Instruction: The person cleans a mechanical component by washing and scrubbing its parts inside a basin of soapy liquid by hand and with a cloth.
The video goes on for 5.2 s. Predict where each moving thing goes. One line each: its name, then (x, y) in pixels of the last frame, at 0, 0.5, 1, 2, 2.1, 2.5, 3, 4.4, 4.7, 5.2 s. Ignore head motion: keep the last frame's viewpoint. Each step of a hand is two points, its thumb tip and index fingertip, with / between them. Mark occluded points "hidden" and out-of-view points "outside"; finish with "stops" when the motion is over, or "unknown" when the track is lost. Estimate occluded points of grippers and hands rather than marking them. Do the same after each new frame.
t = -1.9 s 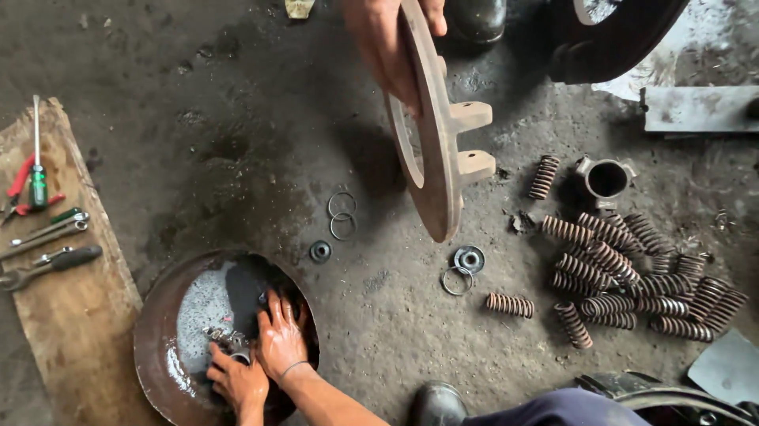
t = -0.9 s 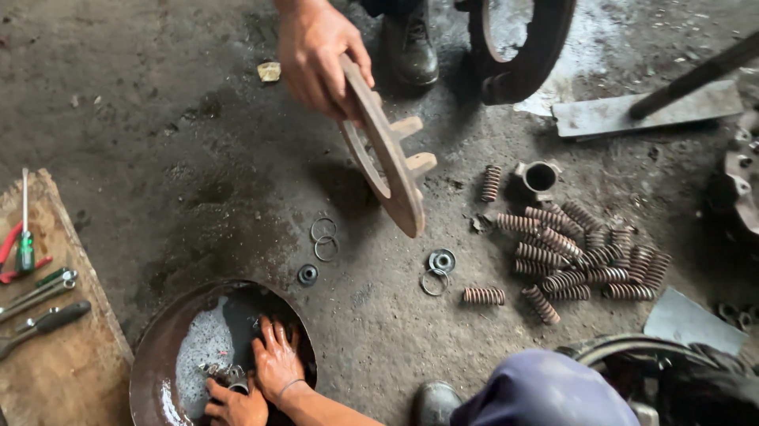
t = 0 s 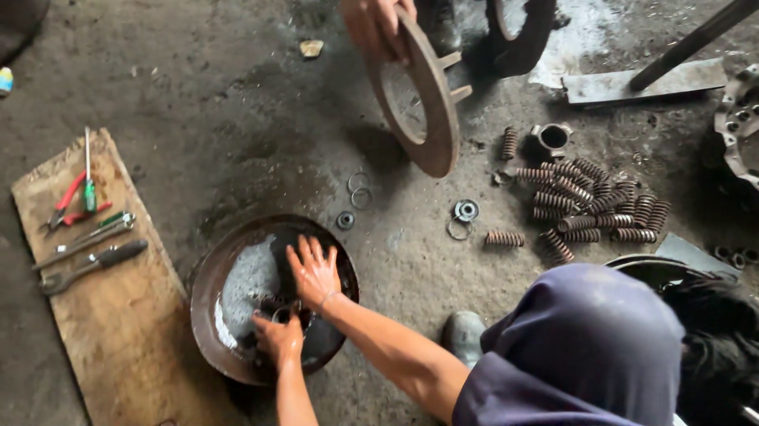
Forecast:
metal housing with red wire: (282, 315) (284, 315) (276, 314) (280, 309) (281, 309) (284, 308) (278, 307) (287, 294) (276, 297) (267, 292)
dark wet cloth: (296, 254) (295, 244) (289, 271) (290, 262) (294, 267) (293, 265) (297, 269) (284, 297) (311, 247) (308, 254)
left hand: (298, 305)/(250, 314) (299, 306)/(250, 318) (295, 303)/(246, 315) (291, 298)/(258, 309) (292, 297)/(257, 309) (293, 295)/(257, 309) (296, 295)/(254, 310) (265, 293)/(278, 287) (253, 303)/(268, 284) (243, 305)/(262, 281)
right hand: (300, 282)/(292, 255) (287, 276)/(285, 244) (294, 276)/(288, 251) (293, 273)/(284, 244) (299, 280)/(285, 258) (297, 273)/(283, 248) (302, 280)/(288, 258) (294, 287)/(288, 283) (317, 265)/(306, 248) (329, 266)/(316, 253)

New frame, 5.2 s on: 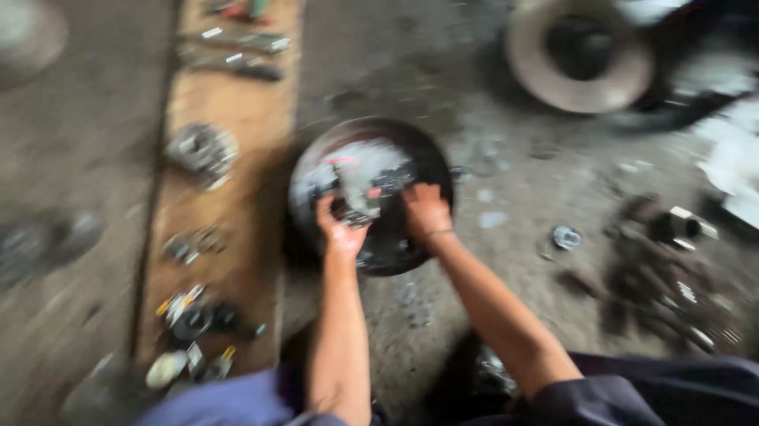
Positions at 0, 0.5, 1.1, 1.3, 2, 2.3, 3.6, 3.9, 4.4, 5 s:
metal housing with red wire: (355, 195) (359, 199) (358, 195) (346, 203) (354, 198) (353, 201) (364, 208) (370, 204) (361, 198) (360, 201)
dark wet cloth: (401, 186) (404, 190) (373, 183) (374, 184) (378, 185) (405, 182) (371, 197) (378, 194) (389, 196) (395, 205)
left hand: (328, 193)/(355, 182) (334, 191)/(350, 181) (342, 185)/(358, 178) (338, 188)/(355, 181) (337, 187)/(350, 184) (331, 190)/(348, 184) (349, 192)/(367, 190) (356, 192)/(367, 189) (346, 191)/(351, 178) (341, 193)/(344, 182)
right hand: (412, 209)/(407, 190) (407, 199)/(405, 177) (376, 179)/(375, 176) (355, 178)/(356, 164) (383, 180)/(385, 176) (405, 192)/(410, 173) (383, 206)/(374, 195) (388, 205)/(378, 192) (401, 188)/(399, 198) (401, 212)/(397, 190)

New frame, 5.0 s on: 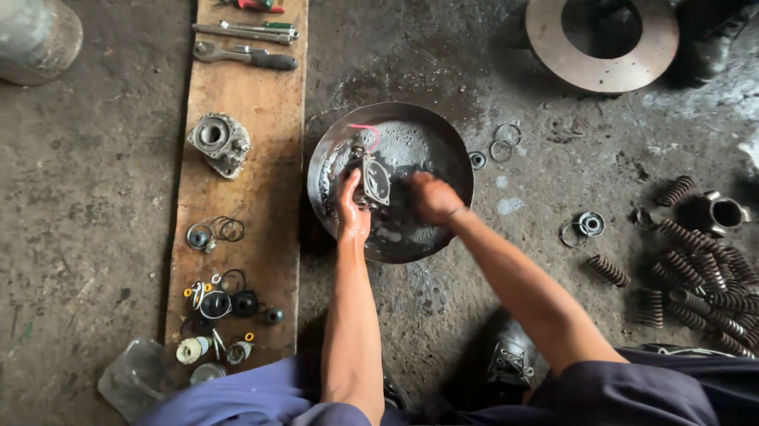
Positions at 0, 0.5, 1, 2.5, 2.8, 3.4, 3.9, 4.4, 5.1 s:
metal housing with red wire: (372, 181) (376, 185) (382, 186) (365, 173) (364, 181) (376, 176) (378, 172) (383, 175) (388, 173)
dark wet cloth: (409, 187) (405, 178) (398, 175) (409, 175) (415, 171) (411, 158) (358, 143) (429, 183) hidden
left hand: (353, 172)/(357, 162) (366, 176)/(367, 168) (374, 181)/(374, 175) (334, 166)/(357, 156) (333, 171)/(367, 160) (352, 171)/(372, 159) (355, 168)/(382, 160) (354, 165)/(381, 155) (374, 169)/(381, 159)
right hand: (416, 195)/(412, 172) (408, 168)/(405, 170) (389, 192)/(387, 173) (414, 202)/(405, 177) (415, 192)/(412, 167) (404, 135)/(394, 140) (349, 140)/(353, 140) (432, 176)/(428, 169) (393, 177)/(394, 174)

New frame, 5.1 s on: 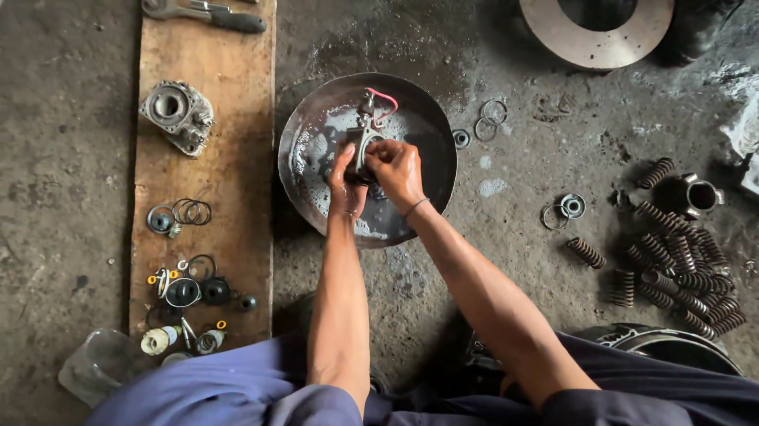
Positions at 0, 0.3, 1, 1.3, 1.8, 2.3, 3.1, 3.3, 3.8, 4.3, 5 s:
right hand: (369, 158)/(370, 155) (369, 169)/(366, 159) (382, 164)/(378, 165) (380, 171)/(381, 168) (384, 162)/(382, 159) (383, 166)/(381, 159) (372, 169)/(373, 164) (368, 181)/(365, 172) (384, 158)/(385, 157) (373, 176)/(373, 171) (374, 178)/(375, 175)

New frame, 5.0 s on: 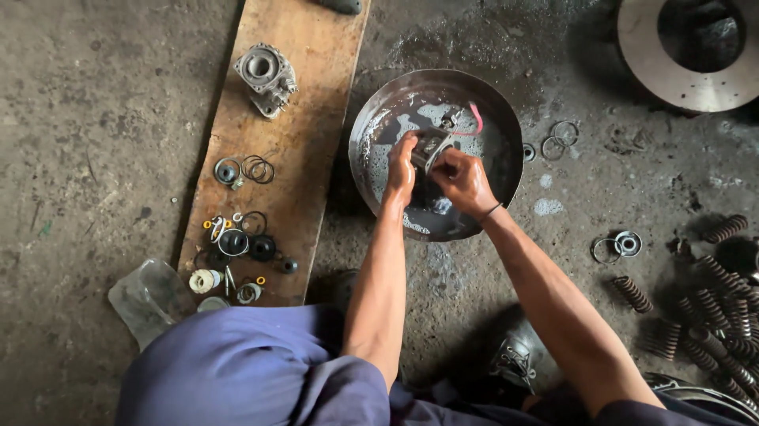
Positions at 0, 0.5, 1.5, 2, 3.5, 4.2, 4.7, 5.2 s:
metal housing with red wire: (431, 150) (438, 152) (411, 149) (412, 151) (428, 141) (430, 141) (429, 144) (421, 146)
dark wet cloth: hidden hidden (470, 173) (463, 161) (408, 78) (494, 137) (482, 148) (489, 170)
left hand: (411, 138)/(426, 131) (421, 146)/(431, 141) (387, 135)/(423, 124) (383, 137)/(409, 130) (401, 140)/(428, 122) (401, 138)/(424, 127) (402, 140)/(423, 129) (396, 142)/(423, 124)
right hand: (435, 171)/(437, 168) (451, 152)/(451, 156) (493, 147)/(499, 140) (454, 168)/(474, 144) (396, 96)/(397, 111) (490, 144)/(503, 114) (477, 169)/(484, 137) (504, 132)/(479, 150)

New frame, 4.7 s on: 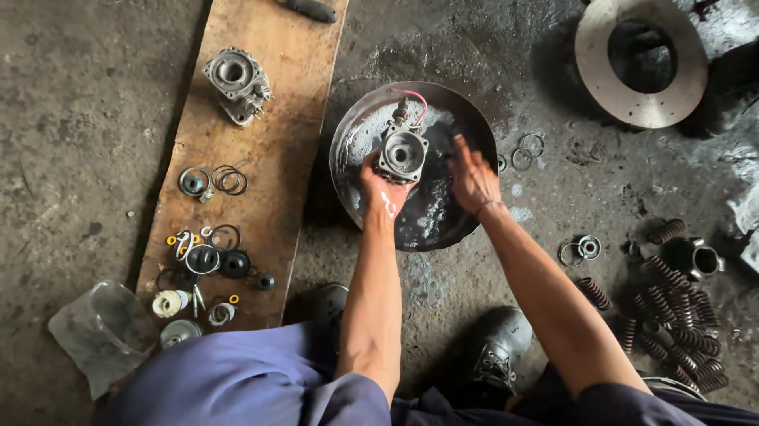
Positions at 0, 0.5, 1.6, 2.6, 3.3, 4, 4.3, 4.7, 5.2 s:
metal housing with red wire: (401, 154) (395, 155) (403, 145) (424, 147) (393, 152) (374, 157) (369, 161) (380, 158) (382, 158)
dark wet cloth: (448, 160) (457, 180) (429, 84) (444, 180) (425, 181) (427, 195) (432, 192) (434, 195) (423, 185)
left hand: (375, 150)/(394, 140) (371, 151)/(396, 134) (374, 144)/(397, 133) (419, 146)/(419, 123) (363, 136)/(382, 128) (340, 142)/(366, 126) (336, 146)/(359, 133) (353, 144)/(368, 131) (358, 143)/(381, 130)
right hand: (444, 179)/(450, 149) (471, 145)/(448, 161) (416, 97)/(418, 105) (434, 184)/(450, 150) (419, 178)/(421, 157) (443, 167)/(419, 178) (442, 170)/(429, 171) (441, 172)/(428, 175) (418, 184)/(426, 174)

